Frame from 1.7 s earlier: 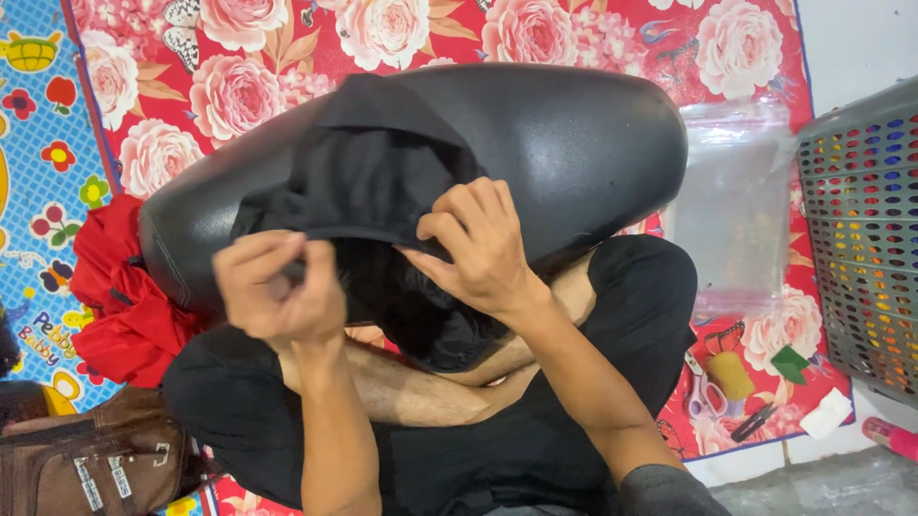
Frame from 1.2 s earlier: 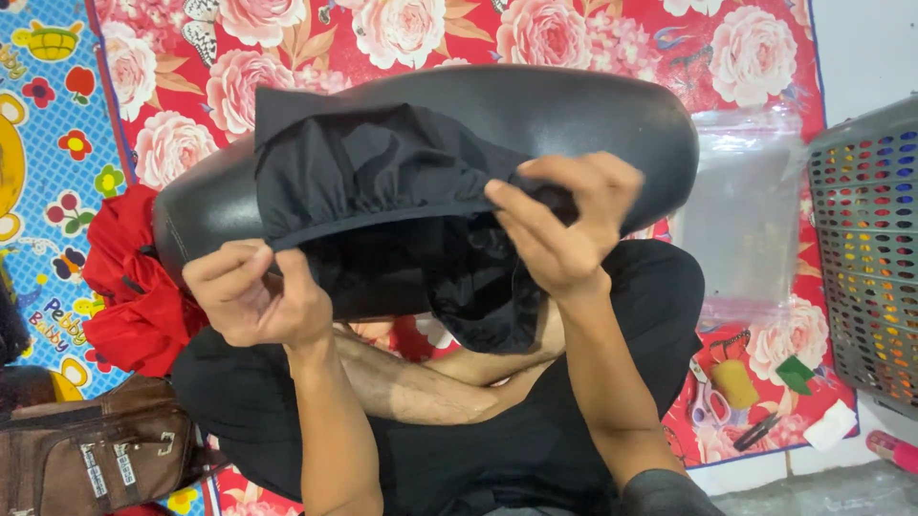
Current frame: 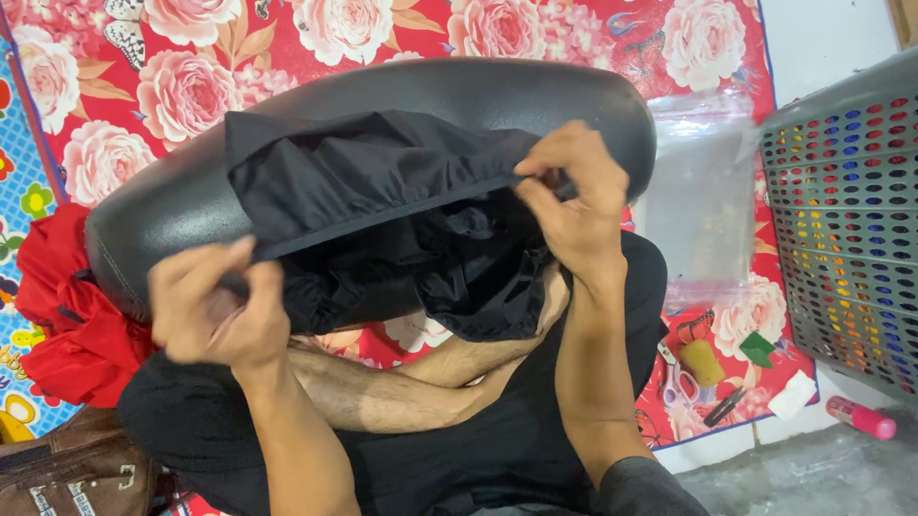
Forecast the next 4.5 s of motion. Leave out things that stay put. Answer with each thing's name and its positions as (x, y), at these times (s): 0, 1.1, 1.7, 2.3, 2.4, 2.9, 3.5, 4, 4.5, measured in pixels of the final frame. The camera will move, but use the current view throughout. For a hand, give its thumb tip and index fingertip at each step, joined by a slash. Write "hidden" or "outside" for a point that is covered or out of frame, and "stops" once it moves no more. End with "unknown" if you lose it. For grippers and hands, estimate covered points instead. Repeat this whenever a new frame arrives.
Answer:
black fabric seat cover: (394, 208) (396, 228) (401, 231) (404, 227) (403, 225) (397, 217) (357, 205) (386, 177) (402, 178)
left hand: (260, 254)/(240, 243) (280, 233)/(292, 257) (311, 224)/(325, 249) (328, 221)/(321, 210) (284, 215)/(287, 213) (312, 277)/(296, 216) (233, 222)/(235, 217) (364, 208)/(364, 206) (302, 222)/(297, 228)
right hand: (516, 186)/(520, 174) (474, 212)/(463, 204) (471, 195)/(468, 214) (464, 193)/(449, 192) (466, 217)/(453, 209) (473, 194)/(475, 186) (448, 183)/(446, 213) (521, 131)/(518, 143) (540, 147)/(532, 163)

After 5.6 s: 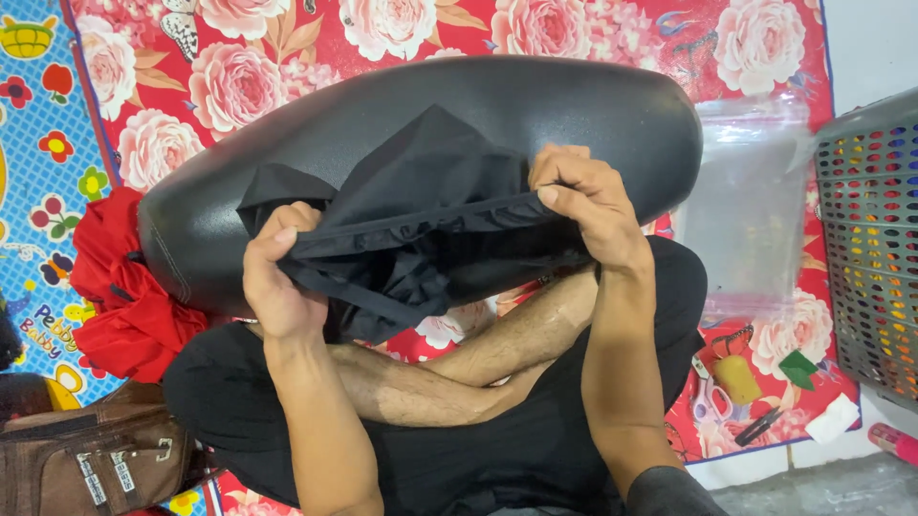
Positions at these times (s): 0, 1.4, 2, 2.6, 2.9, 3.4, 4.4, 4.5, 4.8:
black fabric seat cover: (416, 215) (397, 188) (427, 199) (416, 216) (411, 225) (398, 220) (336, 216) (346, 203) (431, 207)
left hand: (292, 233)/(302, 254) (407, 241)/(410, 241) (331, 240)/(345, 249) (346, 238)/(351, 241) (310, 228)/(320, 247) (328, 231)/(337, 235) (174, 290)/(162, 335) (182, 294)/(165, 325) (294, 219)/(301, 231)
right hand: (540, 186)/(540, 210) (461, 248)/(472, 248) (612, 151)/(611, 171) (526, 201)/(520, 203) (544, 168)/(546, 204) (522, 181)/(529, 178) (499, 205)/(501, 206) (531, 200)/(540, 207) (556, 181)/(567, 188)

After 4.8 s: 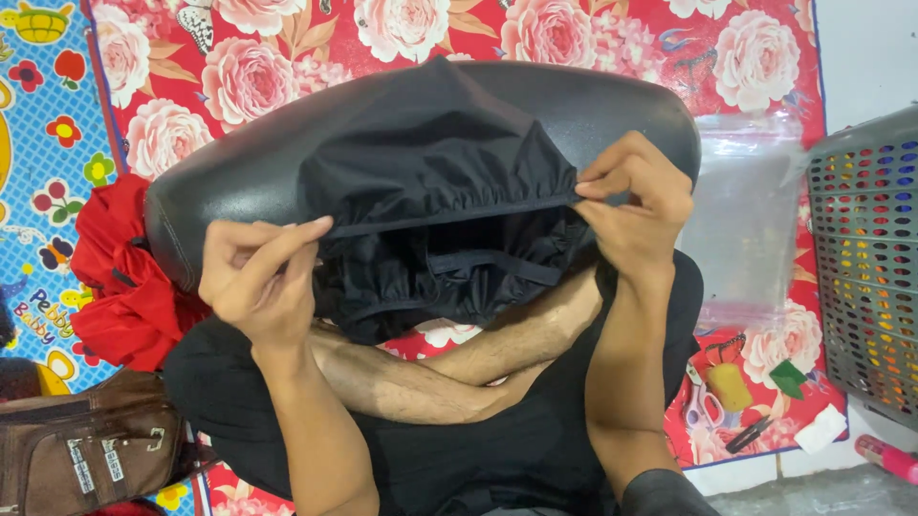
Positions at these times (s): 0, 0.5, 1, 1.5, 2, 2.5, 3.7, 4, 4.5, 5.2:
black fabric seat cover: (445, 201) (474, 226) (463, 239) (468, 233) (456, 235) (389, 211) (434, 217) (434, 217) (447, 214) (455, 223)
left hand: (307, 209)/(315, 221) (345, 240)/(340, 232) (297, 214)/(310, 238) (354, 233)/(365, 229) (400, 282)/(323, 239) (267, 239)/(253, 265) (279, 227)/(271, 258) (281, 231)/(274, 257) (258, 233)/(257, 276) (349, 244)/(343, 231)
right hand: (571, 178)/(581, 185) (560, 216)/(582, 193) (568, 178)/(573, 209) (537, 184)/(536, 176) (520, 199)/(529, 210) (457, 237)/(450, 239) (478, 269)/(509, 240) (517, 225)/(522, 218) (573, 192)/(558, 200) (541, 177)/(530, 175)

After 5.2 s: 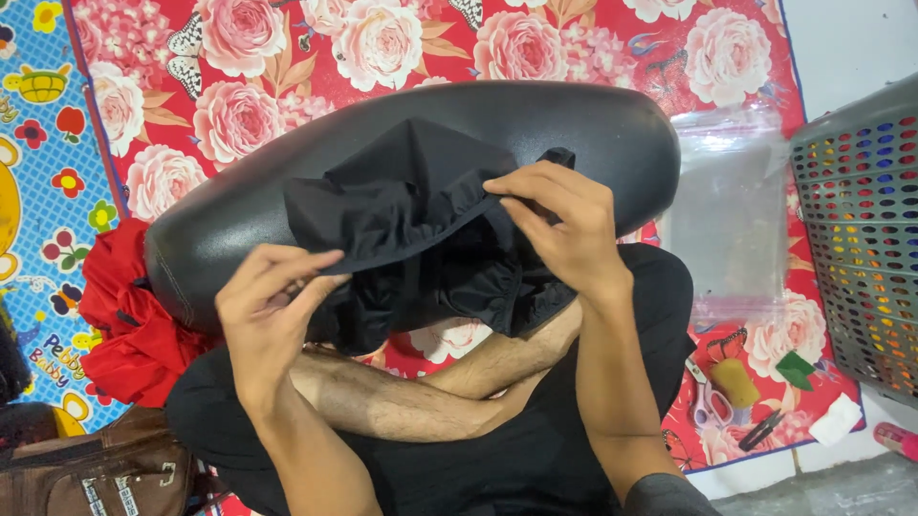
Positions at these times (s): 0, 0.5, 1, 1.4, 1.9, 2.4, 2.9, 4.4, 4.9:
black fabric seat cover: (427, 236) (427, 241) (424, 233) (384, 232) (340, 244) (352, 256) (303, 106) (407, 138) (423, 151)
left hand: (333, 265)/(325, 253) (270, 247)/(287, 269) (352, 267)/(350, 256) (205, 278)/(200, 273) (109, 286)/(116, 276) (86, 322)/(53, 306) outside unknown
right hand: (502, 186)/(491, 185) (533, 183)/(528, 216) (498, 226)/(480, 217) (510, 200)/(524, 179) (568, 213)/(575, 193) (696, 200)/(682, 173) (787, 24)/outside (629, 225)/(628, 199) (618, 219)/(619, 197)

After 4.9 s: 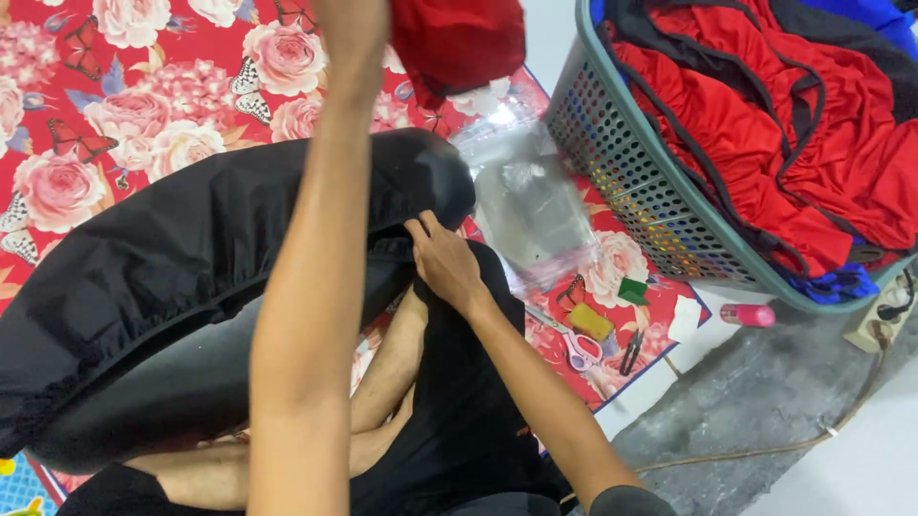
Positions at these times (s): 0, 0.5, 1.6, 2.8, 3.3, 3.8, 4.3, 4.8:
black fabric seat cover: (208, 258) (198, 244) (207, 274) (214, 327) (169, 285) (220, 289) (256, 290) (227, 313)
black motorcycle seat: (237, 315) (237, 315) (237, 315) (237, 315) (209, 323) (217, 335) (222, 344) (149, 384)
right hand: (419, 242)/(409, 225) (423, 247)/(411, 251) (418, 222)/(438, 201) (433, 157)/(416, 150) (430, 120)/(415, 116) (400, 175)/(386, 171) (425, 175)/(411, 170) (420, 182)/(408, 175)

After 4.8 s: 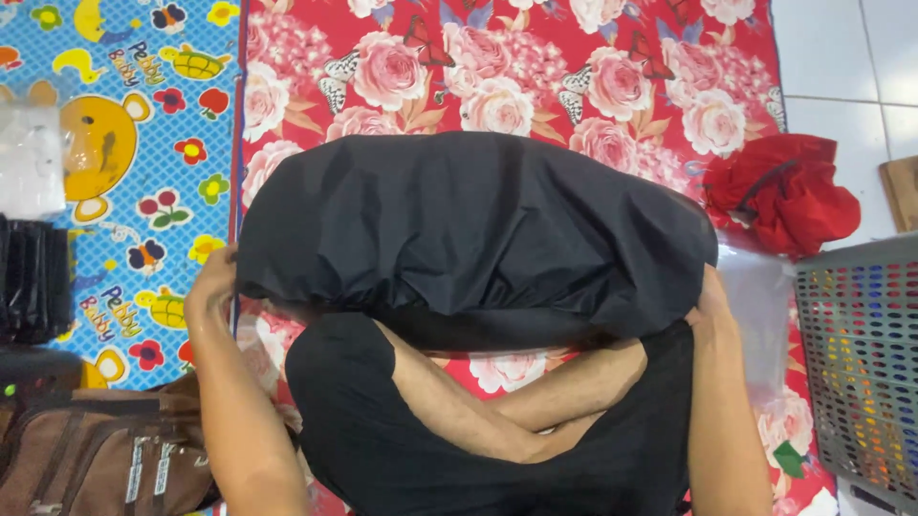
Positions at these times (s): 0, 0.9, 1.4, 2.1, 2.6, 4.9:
black fabric seat cover: (476, 222) (490, 212) (487, 218) (484, 207) (497, 221) (477, 240)
left hand: (257, 262)/(257, 254) (251, 260)/(256, 254) (264, 288)/(268, 275) (258, 289)/(264, 267) (269, 296)/(264, 296) outside
right hand: (713, 243)/(704, 230) (699, 233)/(687, 221) (696, 235)/(684, 224) (681, 230)/(669, 220) (713, 246)/(701, 237) (719, 231)/(715, 235)

